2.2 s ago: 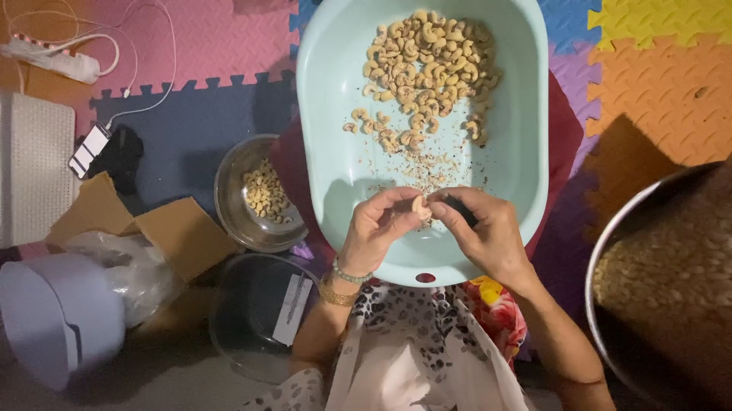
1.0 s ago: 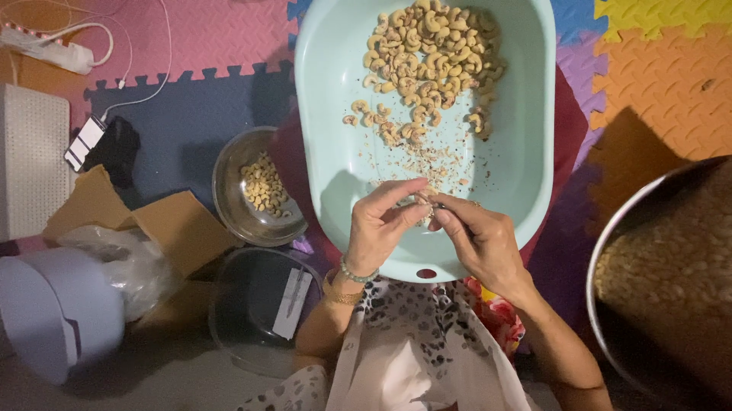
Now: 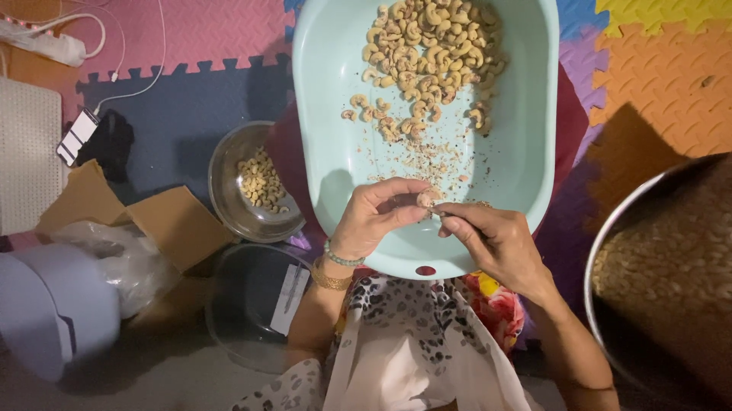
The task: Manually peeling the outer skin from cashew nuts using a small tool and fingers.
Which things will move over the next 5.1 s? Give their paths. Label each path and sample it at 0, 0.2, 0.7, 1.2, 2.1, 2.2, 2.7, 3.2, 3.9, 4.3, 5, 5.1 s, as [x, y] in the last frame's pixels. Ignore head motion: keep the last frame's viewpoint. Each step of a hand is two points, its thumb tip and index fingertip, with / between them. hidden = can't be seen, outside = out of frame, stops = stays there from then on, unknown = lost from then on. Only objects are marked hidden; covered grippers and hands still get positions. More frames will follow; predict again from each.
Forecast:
small dark-handled peeling knife: [441, 212] [442, 213] [441, 209] [442, 205] [440, 214] [440, 214] [437, 209] [440, 204] [466, 196] [466, 192] [442, 205] [440, 205]
right hand: [451, 221]/[435, 209] [451, 221]/[436, 210] [449, 217]/[436, 205] [450, 213]/[436, 199] [449, 221]/[436, 211] [449, 223]/[435, 211] [445, 216]/[432, 204] [444, 208]/[437, 198] [438, 201]/[439, 186] [457, 197]/[452, 187] [443, 209]/[440, 203] [441, 207]/[440, 202]

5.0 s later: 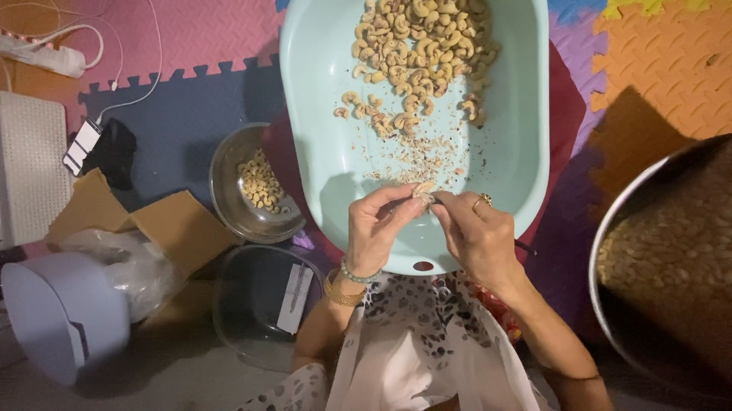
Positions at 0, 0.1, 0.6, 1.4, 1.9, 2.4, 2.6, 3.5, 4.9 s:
cashew nut: [423, 190] [422, 189] [412, 182] [425, 193] [415, 197] [418, 198] [412, 199] [420, 198] [420, 196]
small dark-handled peeling knife: [436, 200] [434, 200] [428, 191] [463, 192] [457, 205] [455, 203] [438, 211] stops
left hand: [420, 203]/[418, 188] [418, 203]/[415, 189] [406, 196]/[404, 182] [419, 201]/[422, 184] [415, 193]/[426, 181] [423, 219]/[423, 181] [420, 219]/[417, 181] [425, 220]/[423, 182] [425, 219]/[425, 181]
right hand: [438, 204]/[434, 198] [436, 202]/[434, 197] [433, 190]/[428, 182] [433, 196]/[435, 186] [433, 204]/[433, 214] [428, 210]/[427, 200] [451, 216]/[435, 204] [449, 220]/[434, 207] [444, 213]/[432, 199]

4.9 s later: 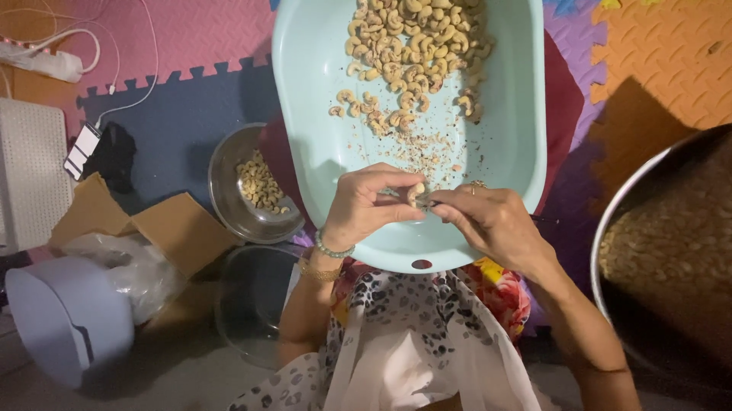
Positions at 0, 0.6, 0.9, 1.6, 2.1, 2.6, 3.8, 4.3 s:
small dark-handled peeling knife: [432, 203] [431, 198] [430, 197] [429, 194] [436, 189] [432, 194] [429, 192] [442, 172]
right hand: [440, 210]/[427, 196] [439, 202]/[433, 191] [441, 193]/[436, 185] [433, 197]/[434, 190] [443, 194]/[439, 184] [444, 193]/[439, 187] [440, 189]/[434, 182] [457, 176]/[452, 164]

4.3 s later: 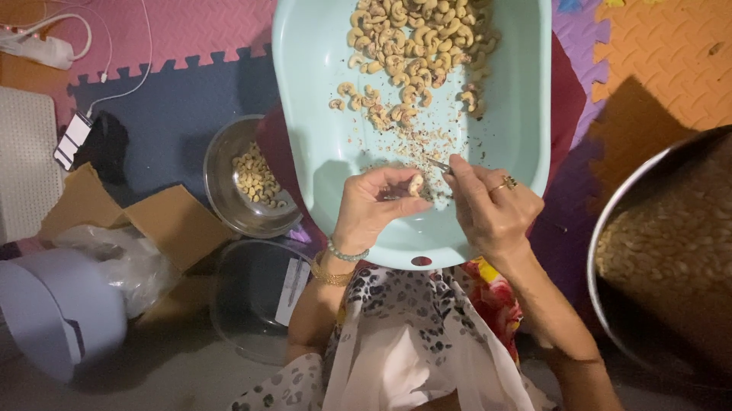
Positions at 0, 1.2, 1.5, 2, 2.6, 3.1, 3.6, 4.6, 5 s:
small dark-handled peeling knife: [446, 168] [435, 195] [431, 195] [439, 183] [430, 206] [428, 207] [425, 202] stops
left hand: [425, 206]/[418, 175] [424, 211]/[418, 176] [425, 209]/[417, 176] [424, 210]/[423, 185] [413, 214]/[411, 177] [415, 217]/[412, 180] [414, 214]/[411, 179] [405, 204]/[403, 174] [406, 204]/[402, 173]
right hand: [460, 173]/[456, 160] [440, 202]/[434, 195] [436, 201]/[432, 193] [450, 176]/[448, 173] [435, 211]/[424, 202] [436, 212]/[424, 204] [431, 205]/[428, 199] stops

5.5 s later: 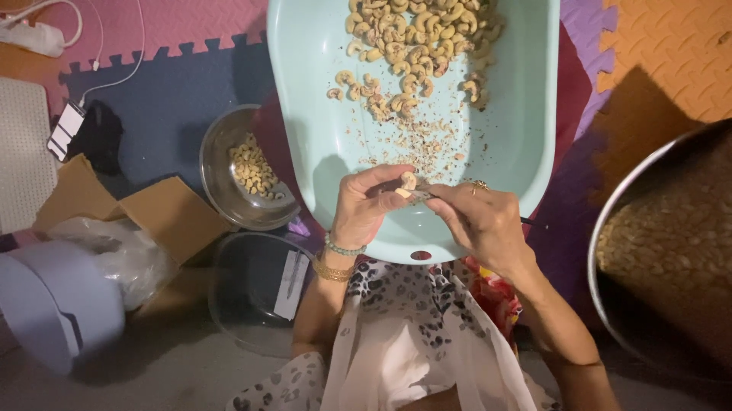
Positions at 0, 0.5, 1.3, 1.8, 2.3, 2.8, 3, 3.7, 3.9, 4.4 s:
left hand: [408, 198]/[406, 168] [406, 196]/[406, 170] [410, 195]/[404, 170] [418, 204]/[409, 172] [418, 202]/[410, 174] [416, 197]/[407, 169] [416, 197]/[407, 170] [407, 188]/[409, 164] [414, 198]/[408, 164] [402, 180]/[408, 166]
right hand: [434, 201]/[428, 193] [433, 194]/[429, 186] [439, 184]/[432, 175] [435, 197]/[432, 190] [438, 188]/[435, 180] [430, 186]/[428, 181] [435, 180]/[429, 171] [435, 187]/[430, 180] stops

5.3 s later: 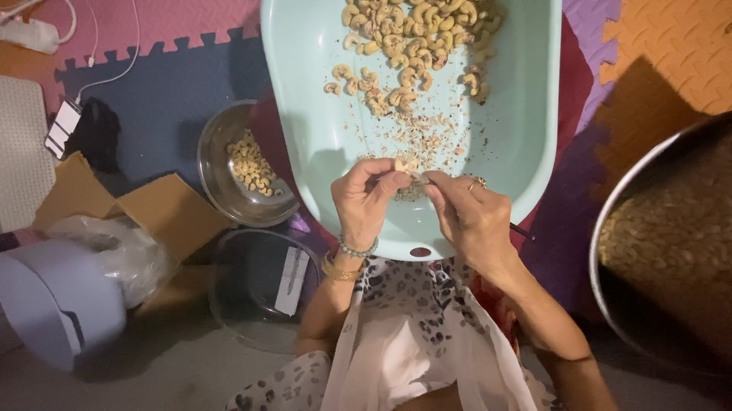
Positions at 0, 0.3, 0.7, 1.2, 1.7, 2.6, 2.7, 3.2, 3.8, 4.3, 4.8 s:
cashew nut: [405, 167] [408, 169] [402, 167] [403, 169] [408, 172] [404, 162] [405, 160] [405, 158] [404, 160] [426, 174] [423, 181]
small dark-handled peeling knife: [426, 180] [440, 161] [426, 186] [427, 179] [438, 171] [425, 181] [426, 179] [426, 179] [446, 162] [459, 193] [455, 201]
left hand: [401, 170]/[397, 168] [409, 171]/[406, 171] [402, 173]/[396, 168] [404, 175]/[395, 171] [402, 173]/[398, 166] [402, 166]/[387, 165] [402, 165]/[387, 164] [397, 161]/[386, 161] [397, 161]/[386, 160] [420, 175]/[421, 158] [425, 195]/[419, 161]
right hand: [430, 184]/[426, 179] [450, 168]/[444, 160] [428, 191]/[426, 185] [435, 182]/[431, 174] [438, 178]/[428, 171] [431, 185]/[427, 170] [432, 182]/[430, 169] [436, 180]/[430, 170] [454, 168]/[449, 155] [433, 183]/[437, 172] [437, 199]/[433, 184]

